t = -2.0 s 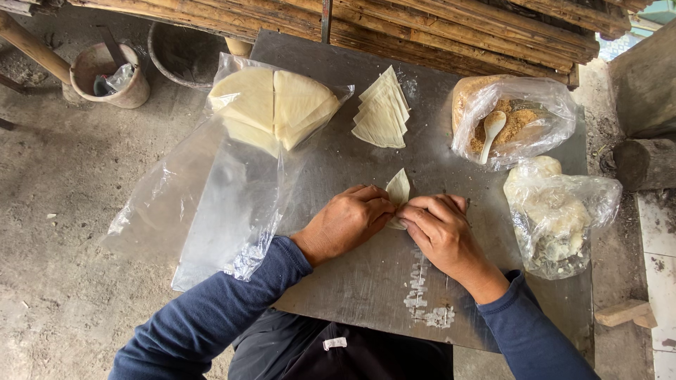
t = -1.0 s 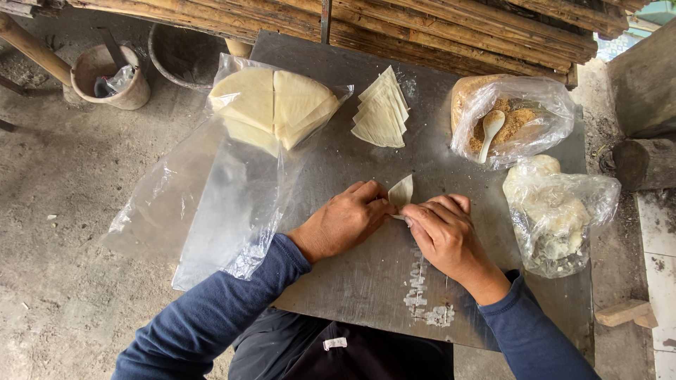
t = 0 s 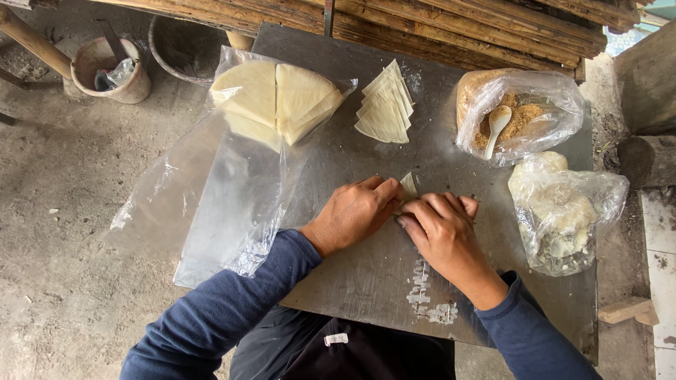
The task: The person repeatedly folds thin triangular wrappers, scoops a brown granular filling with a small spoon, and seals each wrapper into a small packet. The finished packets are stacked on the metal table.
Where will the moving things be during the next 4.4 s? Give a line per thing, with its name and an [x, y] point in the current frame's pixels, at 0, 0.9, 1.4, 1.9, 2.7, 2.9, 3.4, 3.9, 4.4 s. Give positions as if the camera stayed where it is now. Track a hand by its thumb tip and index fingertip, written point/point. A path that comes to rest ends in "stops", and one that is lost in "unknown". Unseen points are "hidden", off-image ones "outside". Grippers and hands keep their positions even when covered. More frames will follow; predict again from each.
thin triangular pastry wrapper: [408, 190] [405, 189] [403, 188] [404, 188] [401, 185] [404, 183] [402, 166] [405, 166] [398, 325]
left hand: [397, 206]/[393, 192] [392, 199]/[387, 192] [392, 197]/[388, 186] [394, 195]/[389, 184] [394, 180]/[390, 169] [399, 190]/[392, 175] [384, 176]/[393, 155] [379, 163]/[386, 150] [368, 158]/[374, 144]
right hand: [402, 221]/[406, 215] [402, 210]/[406, 196] [406, 202]/[409, 189] [406, 201]/[409, 187] [408, 192]/[409, 185] [413, 191]/[412, 173] [402, 186]/[415, 149] [412, 173]/[412, 163] [412, 335]/[413, 323]

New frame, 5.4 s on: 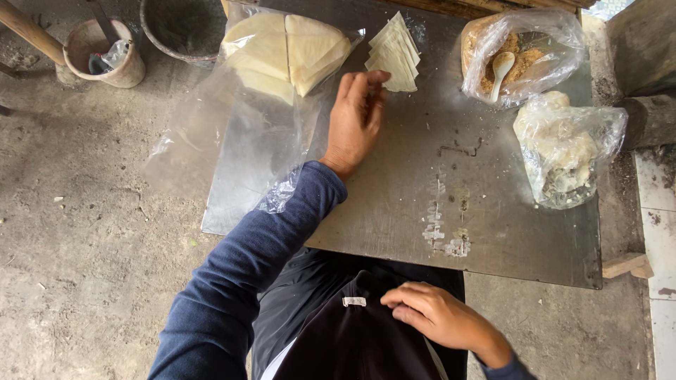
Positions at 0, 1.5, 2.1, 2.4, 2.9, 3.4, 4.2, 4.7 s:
thin triangular pastry wrapper: hidden [426, 42] [417, 131] [419, 148] [425, 150] stops
small white spoon: [500, 73] [500, 73] [500, 73] [500, 73] [503, 74] [504, 73] [515, 75] [469, 122]
left hand: [376, 100]/[385, 77] [387, 111]/[387, 84] [402, 122]/[403, 110] [413, 140]/[401, 110] [410, 150]/[407, 125] [410, 151]/[407, 129] [410, 151]/[407, 134] [406, 149]/[404, 137]
right hand: [396, 312]/[389, 299] [446, 26]/[442, 26] [424, 149]/[423, 139] [439, 149]/[436, 136] [490, 107]/[492, 91] [493, 98]/[496, 93] [533, 91]/[533, 88] [505, 137]/[499, 136]

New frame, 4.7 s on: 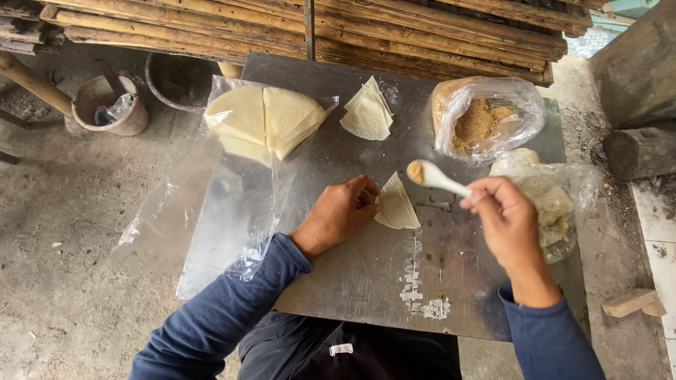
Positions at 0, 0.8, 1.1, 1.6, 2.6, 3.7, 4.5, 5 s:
thin triangular pastry wrapper: [396, 205] [394, 203] [394, 204] [390, 206] [391, 198] [392, 190] [391, 203] [392, 206]
small white spoon: [438, 179] [409, 211] [412, 212] [503, 141] [464, 123] stops
left hand: [376, 208]/[374, 195] [371, 206]/[372, 193] [371, 208]/[371, 195] [371, 203]/[371, 192] [380, 208]/[384, 192] [382, 226]/[387, 208] [381, 226]/[384, 218] [386, 210]/[384, 201]
right hand: [476, 193]/[470, 192] [436, 234]/[433, 229] [441, 235]/[437, 231] [533, 175]/[527, 176] [413, 219]/[404, 210] [401, 223]/[396, 211] [402, 225]/[400, 217] [400, 215]/[402, 211]

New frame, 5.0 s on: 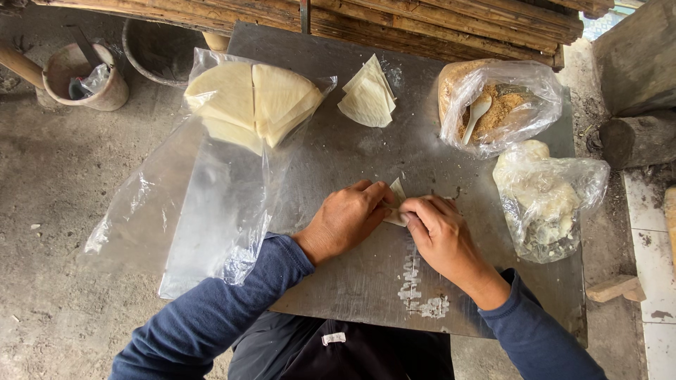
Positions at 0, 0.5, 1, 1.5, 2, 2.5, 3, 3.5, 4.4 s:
thin triangular pastry wrapper: [395, 205] [394, 196] [395, 196] [395, 194] [397, 195] [396, 190] [387, 172] [387, 168] hidden
left hand: [388, 210]/[387, 199] [388, 217]/[383, 206] [385, 210]/[383, 199] [387, 206]/[383, 196] [389, 204]/[385, 192] [382, 195]/[383, 185] [370, 184]/[376, 163] [367, 175]/[370, 160] [336, 149]/[335, 136]
right hand: [403, 215]/[405, 210] [397, 217]/[399, 212] [393, 221]/[396, 207] [399, 209]/[402, 197] [403, 209]/[408, 197] [406, 208]/[404, 193] [381, 186]/[397, 141] [391, 174]/[394, 163] [351, 291]/[354, 277]

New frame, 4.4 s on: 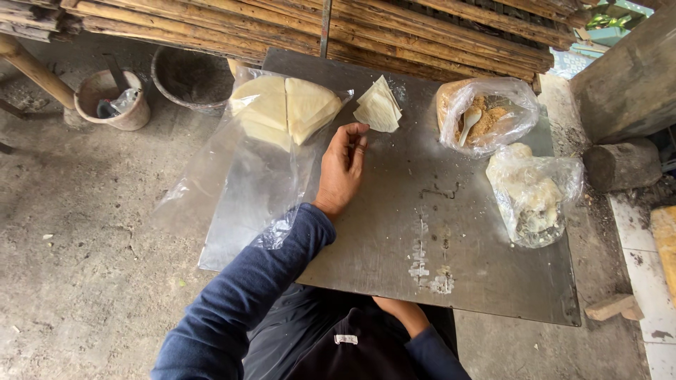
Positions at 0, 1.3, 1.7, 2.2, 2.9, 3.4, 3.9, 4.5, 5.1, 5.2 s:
thin triangular pastry wrapper: hidden [377, 98] [399, 97] [436, 86] [470, 122] [426, 162] [449, 154] [472, 134] [422, 184] [425, 192]
thin triangular pastry wrapper: hidden hidden [377, 106] [384, 106] [435, 135] [393, 179] [394, 175] [362, 171] stops
left hand: [364, 139]/[363, 129] [353, 128]/[355, 116] [356, 127]/[357, 117] [371, 134]/[371, 126] [405, 173]/[392, 141] [402, 174]/[398, 136] [379, 169]/[376, 140] [342, 154]/[338, 157] [396, 192]/[385, 187] [399, 205]/[390, 194]
right hand: [367, 284]/[369, 272] [373, 123]/[375, 123] [411, 89]/[411, 93] [462, 76]/[459, 79] [494, 109]/[486, 111] [464, 141]/[447, 144] [465, 147]/[470, 136] [480, 136]/[485, 127] [414, 213]/[416, 201] [450, 177]/[449, 172]

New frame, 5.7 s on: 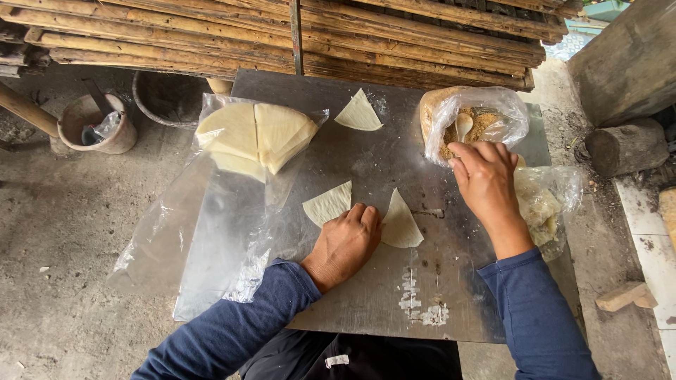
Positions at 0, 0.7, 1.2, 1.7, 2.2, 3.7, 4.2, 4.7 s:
small white spoon: [463, 130] [478, 135] [472, 140] [468, 141] [483, 150] [413, 227] [509, 130] [451, 133]
right hand: [456, 164]/[454, 147] [492, 154]/[491, 147] [496, 147]/[493, 148] [491, 148]/[488, 151] [520, 159]/[515, 155] [446, 243]/[447, 241] [545, 148]/[538, 146] [425, 251]/[416, 238]

